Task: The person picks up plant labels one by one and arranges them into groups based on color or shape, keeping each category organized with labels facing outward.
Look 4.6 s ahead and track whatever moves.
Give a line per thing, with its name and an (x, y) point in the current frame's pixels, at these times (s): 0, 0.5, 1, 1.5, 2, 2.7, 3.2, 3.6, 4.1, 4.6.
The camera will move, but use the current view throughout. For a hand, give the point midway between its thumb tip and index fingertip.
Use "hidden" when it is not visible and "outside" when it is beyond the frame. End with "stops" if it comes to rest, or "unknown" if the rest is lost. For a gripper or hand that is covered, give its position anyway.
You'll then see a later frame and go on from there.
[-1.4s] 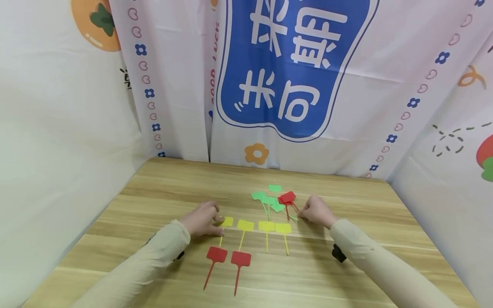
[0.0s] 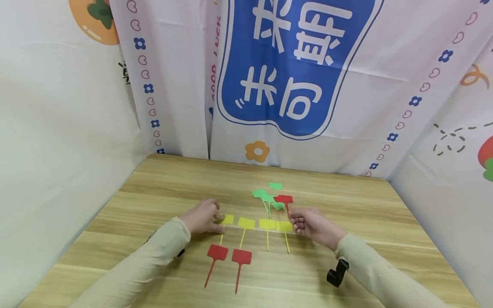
red plastic plant label: (282, 199) (279, 204) (281, 228) (272, 251) (269, 258) stops
right hand: (281, 215) (277, 227) (276, 256) (269, 281) (268, 287) (271, 272) (288, 226) (290, 213) (292, 209) (292, 207)

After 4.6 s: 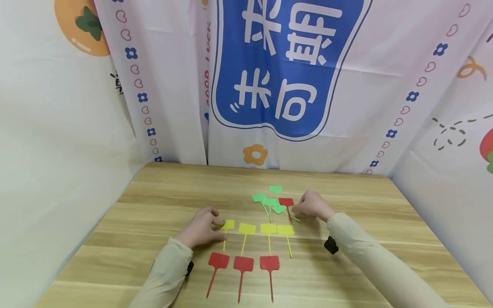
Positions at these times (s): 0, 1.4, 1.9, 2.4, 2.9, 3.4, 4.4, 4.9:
red plastic plant label: (286, 203) (287, 202) (285, 202) (284, 198) (287, 192) (289, 199) (290, 232) (290, 248)
right hand: (292, 210) (286, 218) (288, 215) (286, 213) (285, 209) (282, 218) (287, 256) (288, 275)

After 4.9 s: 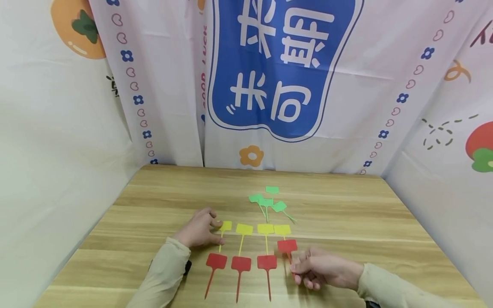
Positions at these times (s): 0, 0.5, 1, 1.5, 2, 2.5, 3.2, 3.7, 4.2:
red plastic plant label: (287, 246) (287, 264) stops
right hand: (285, 274) (286, 291) (285, 291) (290, 275) (285, 263) (284, 271) (284, 273) (283, 273) (283, 261)

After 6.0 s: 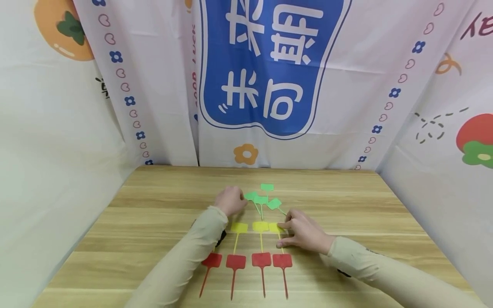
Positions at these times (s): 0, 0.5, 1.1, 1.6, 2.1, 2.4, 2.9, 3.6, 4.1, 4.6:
green plastic plant label: (251, 196) (254, 197) (254, 197) (253, 197) (254, 197) (252, 196) (251, 196) (247, 195) (239, 189) (227, 189)
left hand: (235, 205) (249, 207) (248, 206) (245, 206) (243, 206) (242, 208) (243, 211) (237, 210) (226, 205) (216, 205)

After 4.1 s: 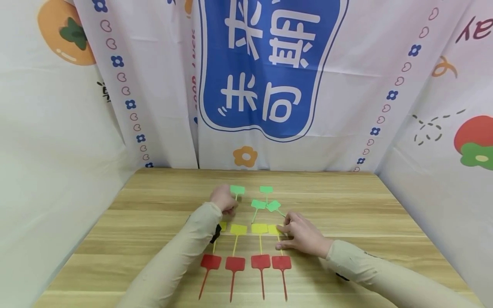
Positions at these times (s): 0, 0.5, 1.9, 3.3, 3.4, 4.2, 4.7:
green plastic plant label: (238, 191) (226, 191) (222, 200) hidden hidden (220, 200) (220, 200)
left hand: (226, 207) (215, 207) (212, 214) (229, 207) (234, 208) (246, 216) (243, 219)

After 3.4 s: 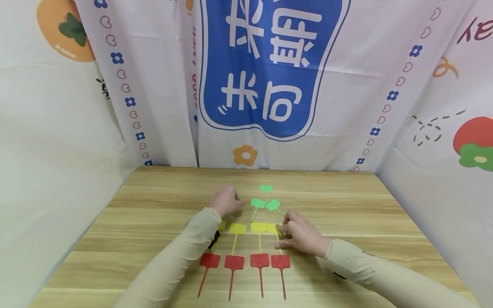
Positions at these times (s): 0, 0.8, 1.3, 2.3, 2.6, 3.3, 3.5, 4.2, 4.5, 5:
green plastic plant label: (258, 204) (258, 204) (258, 204) (258, 203) (256, 203) (248, 197) (246, 198) (242, 199) stops
left hand: (233, 207) (245, 215) (243, 218) (244, 219) (243, 218) (238, 211) (236, 211) (233, 212) stops

